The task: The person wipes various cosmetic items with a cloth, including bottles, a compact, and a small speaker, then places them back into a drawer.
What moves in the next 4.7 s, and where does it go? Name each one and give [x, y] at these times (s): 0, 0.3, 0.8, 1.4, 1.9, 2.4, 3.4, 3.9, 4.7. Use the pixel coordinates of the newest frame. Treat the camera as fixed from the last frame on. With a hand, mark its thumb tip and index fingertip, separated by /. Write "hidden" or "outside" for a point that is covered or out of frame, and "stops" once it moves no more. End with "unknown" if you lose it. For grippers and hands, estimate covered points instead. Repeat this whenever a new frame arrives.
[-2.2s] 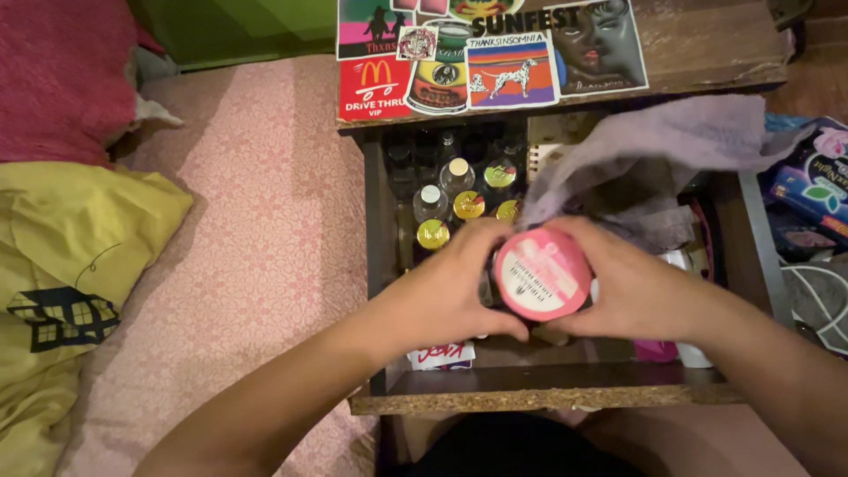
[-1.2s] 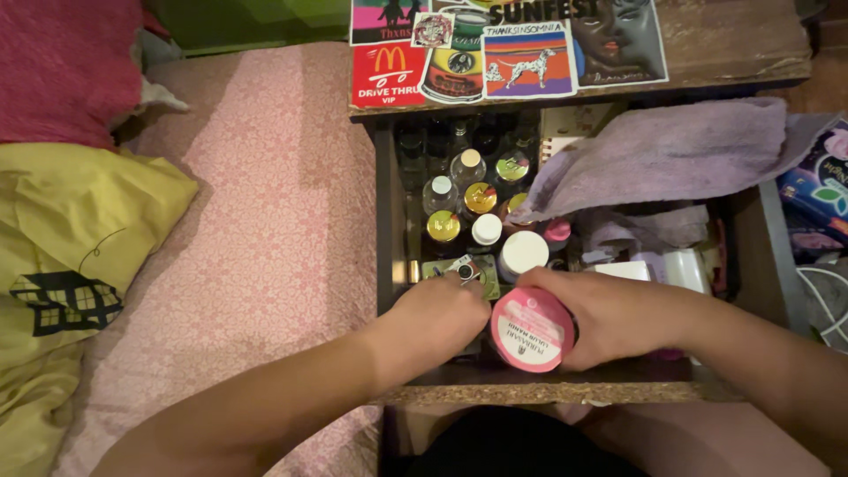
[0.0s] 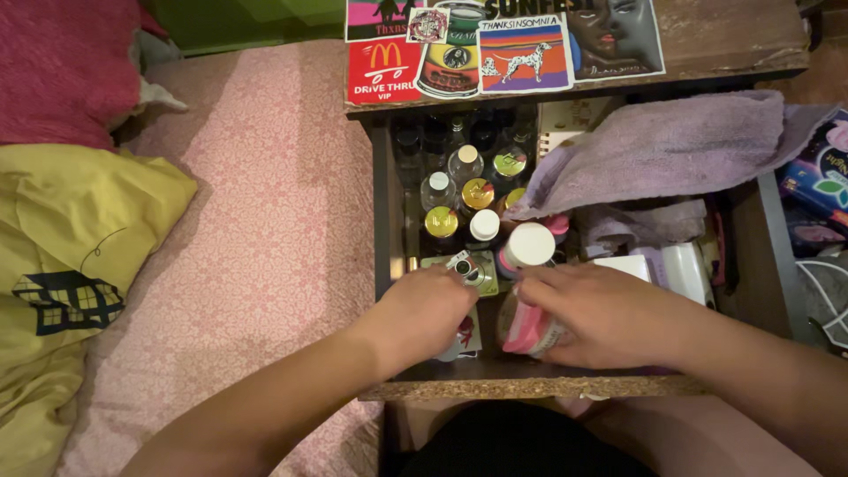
pink-lidded round jar: [530, 325] [515, 321] [503, 324] [491, 336] [497, 322] stops
lilac cloth: [662, 152] [662, 152] [662, 152] [662, 152] [698, 134] [742, 183] [645, 162] [597, 209] [615, 229]
flat black case: hidden hidden hidden hidden outside outside [611, 134] [607, 138] [596, 192]
left hand: [451, 320]/[457, 310] [436, 318]/[438, 316] [440, 317]/[438, 315] [454, 322]/[457, 317] [564, 177]/[563, 163] outside [582, 163]/[588, 115] [564, 134]/[564, 116] [591, 179]/[590, 170]
right hand: [555, 359]/[526, 302] [553, 361]/[498, 305] [537, 338]/[516, 323] [532, 343]/[524, 333] [637, 215]/[619, 175] [611, 226]/[642, 195] [615, 199]/[614, 179] [574, 219]/[604, 205] [618, 215]/[619, 186]

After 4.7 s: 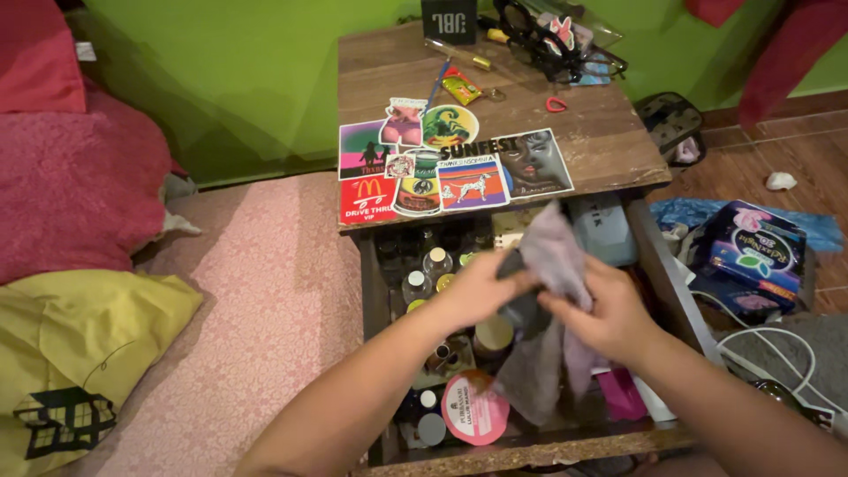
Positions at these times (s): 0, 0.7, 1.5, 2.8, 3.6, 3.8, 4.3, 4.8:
lilac cloth: [551, 311] [551, 315] [618, 297] [621, 317] [598, 307] [591, 294] [615, 291] [607, 296]
flat black case: [521, 285] [515, 266] [538, 254] [536, 402] hidden hidden hidden [533, 402]
thick black-framed glasses: [537, 37] [537, 37] [537, 37] [537, 37] [537, 37] [554, 51] [548, 61] [539, 114]
thin black-framed glasses: [522, 27] [522, 27] [522, 27] [522, 27] [522, 27] [522, 33] [524, 53] [525, 81]
left hand: [533, 272]/[534, 264] [491, 239]/[498, 239] [517, 257]/[509, 233] [525, 404]/[536, 387] [544, 95]/[558, 82] [539, 71]/[547, 46] [527, 72]/[525, 71] [508, 145]/[519, 126]
right hand: [556, 299]/[553, 276] [551, 281]/[545, 259] [595, 249]/[607, 234] [589, 256]/[614, 243] [581, 260]/[582, 250] [576, 265]/[579, 256] [583, 250]/[589, 240] [594, 241]/[595, 215]

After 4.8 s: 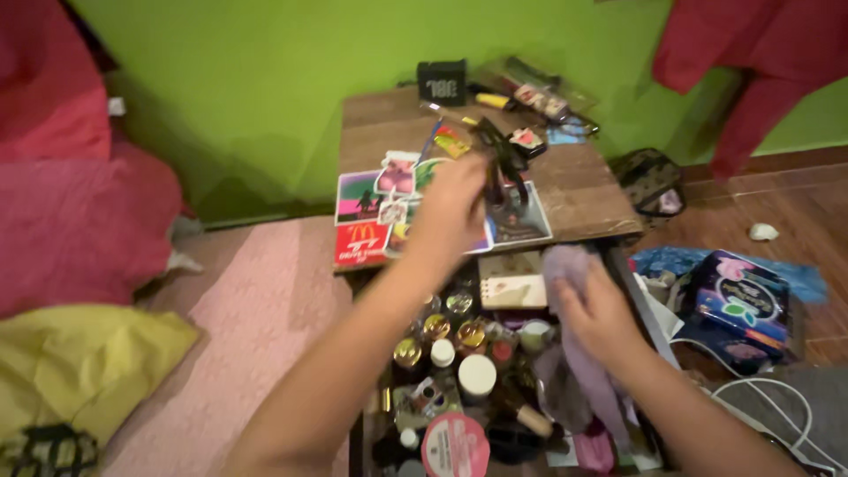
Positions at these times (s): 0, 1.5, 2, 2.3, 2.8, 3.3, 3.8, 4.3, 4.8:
lilac cloth: [578, 338] [540, 365] [551, 375] [569, 376] [578, 384] [581, 385] [573, 358] [575, 345] [561, 321]
thick black-framed glasses: [501, 172] [500, 294] [493, 303] [519, 288] [524, 313] [545, 297] [545, 292] [530, 274] [530, 274]
thin black-framed glasses: [493, 143] [495, 146] [495, 146] [495, 146] [495, 146] [495, 146] [495, 146] [502, 140] [515, 283]
left hand: [478, 198]/[486, 181] [498, 280]/[506, 261] [471, 269]/[491, 257] [530, 328]/[536, 302] [530, 345]/[535, 340] [541, 279]/[539, 272] [534, 275]/[536, 265] [511, 153]/[515, 147] [520, 296]/[530, 285]
right hand: [561, 285]/[562, 260] [517, 325]/[523, 277] [527, 325]/[513, 302] [560, 292]/[550, 302] [557, 316]/[566, 304] [568, 312]/[588, 303] [574, 276]/[583, 267] [577, 273]/[590, 265] [579, 302]/[557, 288]

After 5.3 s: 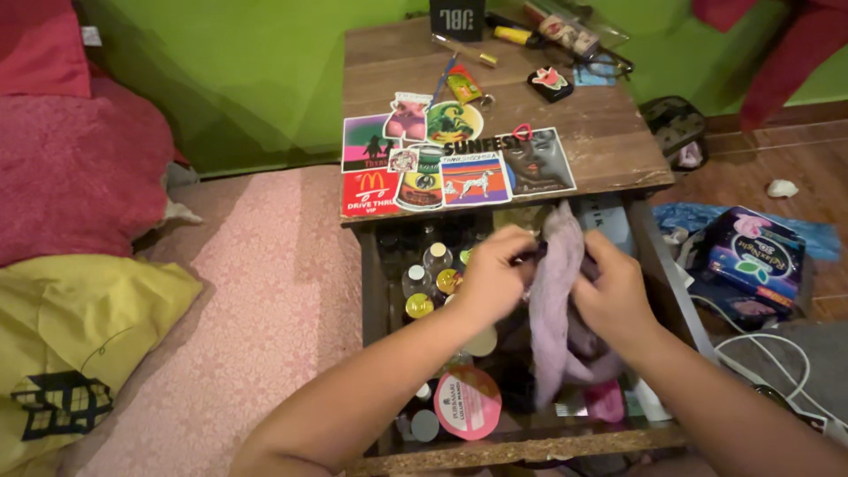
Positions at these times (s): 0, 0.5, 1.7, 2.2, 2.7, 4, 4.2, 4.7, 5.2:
lilac cloth: [559, 307] [560, 304] [560, 318] [554, 318] [555, 320] [574, 346] [579, 352] [578, 353] [584, 313]
thin black-framed glasses: [533, 252] [544, 245] [515, 220] [521, 224] [532, 233] [522, 238] [532, 237] stops
left hand: [533, 265]/[539, 247] [548, 260]/[548, 240] [492, 214]/[489, 184] [498, 217]/[496, 187] [542, 247]/[533, 226] [519, 220]/[502, 225] [529, 222]/[512, 216] [530, 240]/[526, 229] [555, 249]/[548, 241]
right hand: [564, 265]/[568, 251] [567, 252]/[566, 244] [569, 251]/[557, 233] [568, 253]/[560, 235] [568, 266]/[562, 239] [563, 296]/[562, 257] [560, 317]/[548, 267] [579, 296]/[565, 277] [610, 249]/[617, 219]

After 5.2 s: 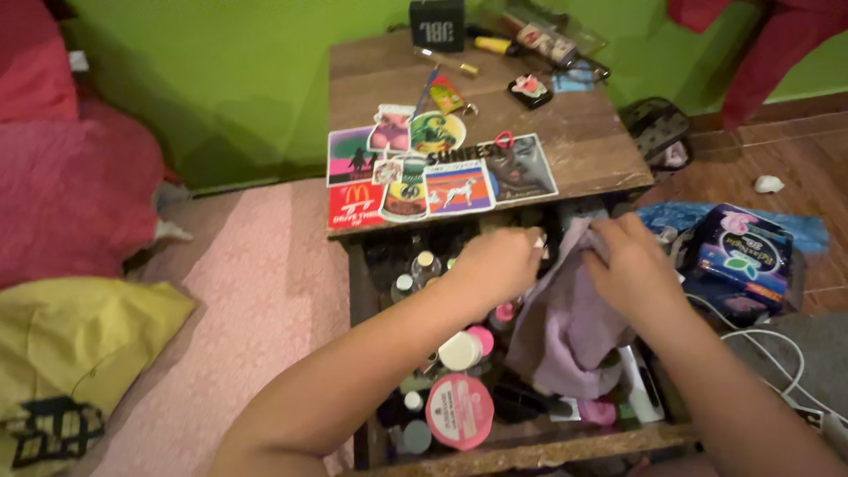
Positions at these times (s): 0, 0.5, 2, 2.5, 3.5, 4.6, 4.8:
lilac cloth: [567, 318] [564, 323] [553, 335] [537, 318] [554, 303] [561, 336] [559, 320]
brown-framed glasses: [580, 70] [578, 76] [519, 321] [501, 247] [534, 265] [521, 248] [512, 246]
left hand: [536, 255]/[529, 247] [561, 96]/[572, 73] [534, 310]/[534, 296] [508, 270]/[499, 221] [537, 309]/[539, 258] [518, 241]/[498, 243] [516, 249]/[497, 242]
right hand: [588, 252]/[593, 222] [587, 260]/[591, 228] [547, 265]/[541, 252] [532, 276]/[530, 238] [561, 246]/[561, 229] [574, 270]/[586, 262] [575, 255]/[580, 245]

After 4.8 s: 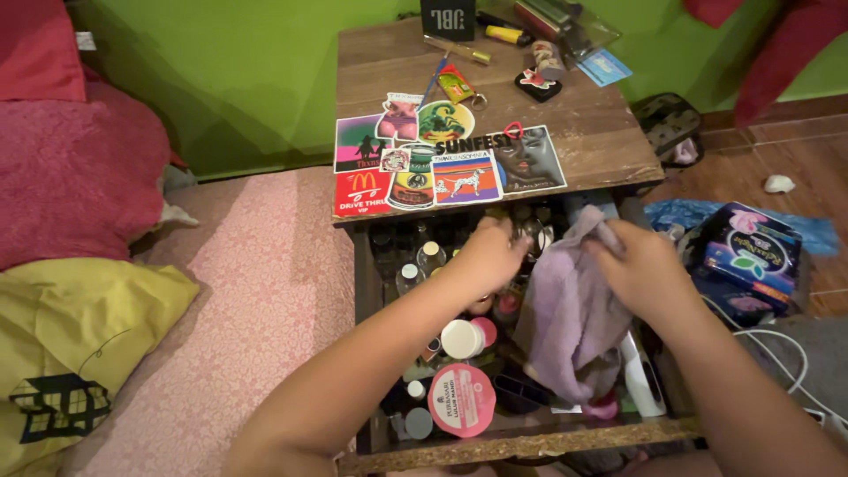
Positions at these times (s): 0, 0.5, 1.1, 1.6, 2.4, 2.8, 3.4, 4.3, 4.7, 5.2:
lilac cloth: [572, 311] [581, 285] [582, 327] [558, 344] [558, 344] [558, 344] [558, 344] [558, 344] [543, 349] [609, 267]
thin blue paintbrush: [435, 77] [435, 77] [463, 117] [558, 230] [568, 245] [578, 214] [630, 205] hidden hidden hidden
slim gold-capped perfume tube: [457, 49] [457, 49] [457, 49] [457, 49] [493, 44] [549, 209] [528, 238] [511, 238] [505, 232] [473, 220]
left hand: [531, 238]/[512, 231] [440, 97]/[438, 76] [441, 155]/[446, 152] [531, 282]/[526, 271] [480, 50]/[483, 42] [539, 232]/[530, 219] [528, 261]/[520, 238] [516, 259]/[508, 236] [514, 249]/[508, 231] [473, 220]/[475, 210]
right hand: [592, 247]/[598, 237] [621, 245]/[617, 214] [588, 262]/[578, 245] [554, 250]/[543, 253] [566, 260]/[552, 263] [584, 246]/[581, 237] [636, 236]/[634, 229] [616, 244]/[615, 235] [556, 337]/[560, 319] [631, 234]/[637, 219]

